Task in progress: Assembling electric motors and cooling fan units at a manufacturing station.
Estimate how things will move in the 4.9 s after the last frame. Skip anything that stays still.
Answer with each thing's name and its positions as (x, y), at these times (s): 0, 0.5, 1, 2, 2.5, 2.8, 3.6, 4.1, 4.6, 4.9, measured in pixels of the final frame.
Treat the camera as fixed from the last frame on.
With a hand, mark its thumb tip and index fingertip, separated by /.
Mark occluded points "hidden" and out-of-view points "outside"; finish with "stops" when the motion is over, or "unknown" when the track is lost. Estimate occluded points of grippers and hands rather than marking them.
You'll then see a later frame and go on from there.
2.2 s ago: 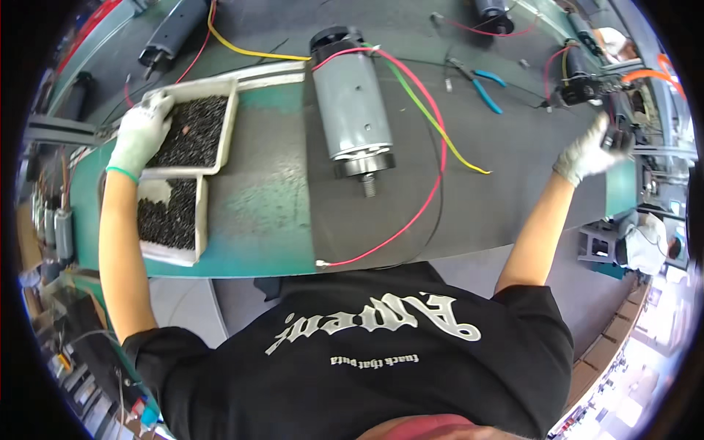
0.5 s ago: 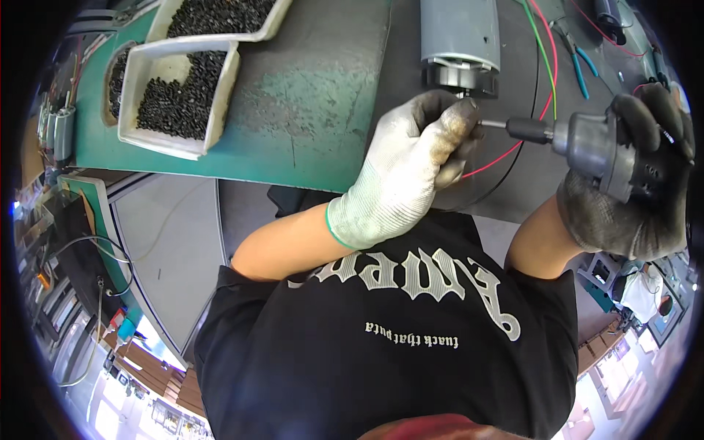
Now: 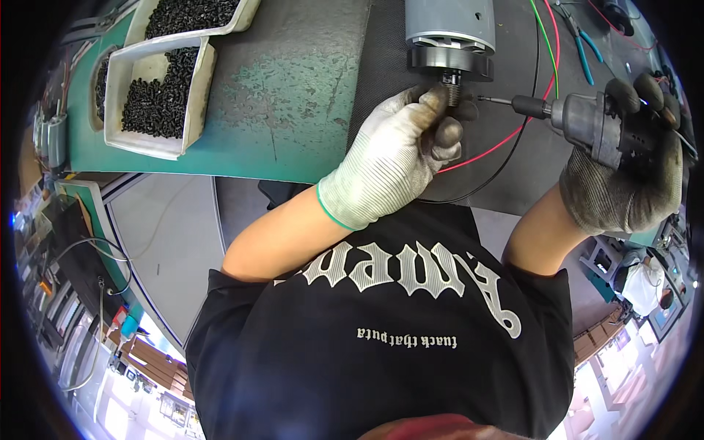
grey and black power screwdriver: (607, 129) (593, 113) (554, 90) (628, 132) (639, 135) (657, 158) (615, 128) (588, 118) (623, 222) (680, 175)
small black screw: (481, 98) (473, 83) hidden hidden hidden hidden hidden hidden hidden hidden
small black screw: hidden hidden hidden hidden hidden hidden (489, 88) (472, 85) hidden hidden
left hand: (443, 89)/(455, 103) (458, 93)/(465, 97) (471, 96)/(471, 97) (140, 76)/(136, 70) (170, 70)/(174, 62) (423, 69)/(451, 71) (445, 84)/(461, 95) (449, 88)/(468, 103) (449, 80)/(464, 106) (465, 96)/(445, 92)

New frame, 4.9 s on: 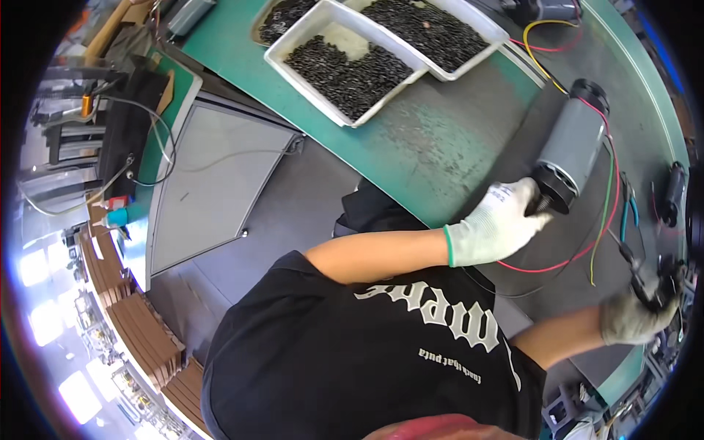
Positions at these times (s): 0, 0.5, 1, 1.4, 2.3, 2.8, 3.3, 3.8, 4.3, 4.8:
grey and black power screwdriver: (658, 286) (663, 306) (668, 286) stops
blue-handled pliers: (629, 207) (629, 207) (629, 207) (629, 207) (653, 223) (641, 235) (617, 224) (610, 206) (608, 206) (619, 158)
small black retaining ring: hidden hidden hidden hidden hidden hidden (602, 157) (593, 152) (589, 154) (610, 176)
left hand: (545, 217)/(532, 208) (275, 14)/(269, 9) (274, 9)/outside (280, 4)/(275, 2) outside (346, 8)/(359, 10) (595, 157)/(597, 148) (590, 162)/(587, 145) (588, 157)/(588, 148) (612, 101)/(578, 82)
right hand: (661, 280)/(678, 276) (658, 294)/(660, 299) (612, 227)/(633, 216) (623, 216)/(638, 203) (640, 232)/(642, 216) (619, 243)/(636, 221) (604, 233)/(637, 197) (603, 230)/(631, 186) (604, 229)/(629, 185) (617, 173)/(613, 165)

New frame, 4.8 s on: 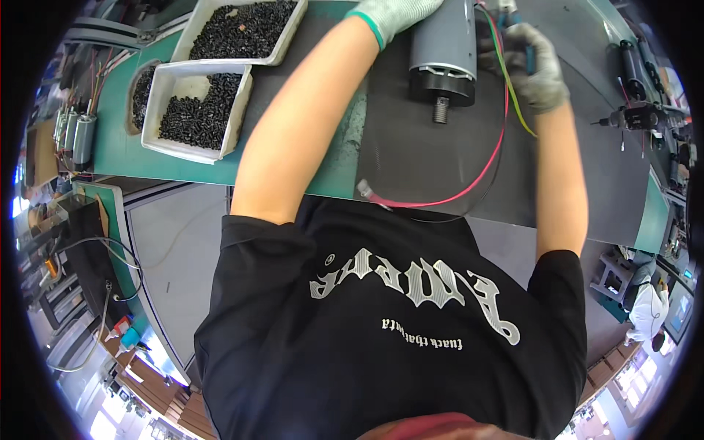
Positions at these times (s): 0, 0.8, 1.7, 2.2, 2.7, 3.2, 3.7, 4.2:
grey cylindrical motor with fan and wires: (444, 46) (515, 69) (504, 103) (535, 120) (570, 5) (600, 26) stops
grey cylindrical motor with fan and wires: outside outside outside outside outside outside outside (449, 17)
blue-handled pliers: (510, 22) (635, 103) (593, 77) (572, 108) stops
small black retaining ring: (472, 36) (541, 54) hidden hidden hidden hidden hidden hidden
left hand: outside (522, 138)/outside (502, 185)/(549, 66) (565, 172)/(580, 56) (394, 183)/(394, 141) (442, 5)/outside (493, 53)/(479, 29) (310, 90)/(305, 71)
right hand: (519, 38)/(510, 33) (643, 158)/(609, 30) (590, 77)/(580, 36) (491, 174)/(532, 108) (572, 4)/(571, 16) outside outside (445, 107)/(444, 108)

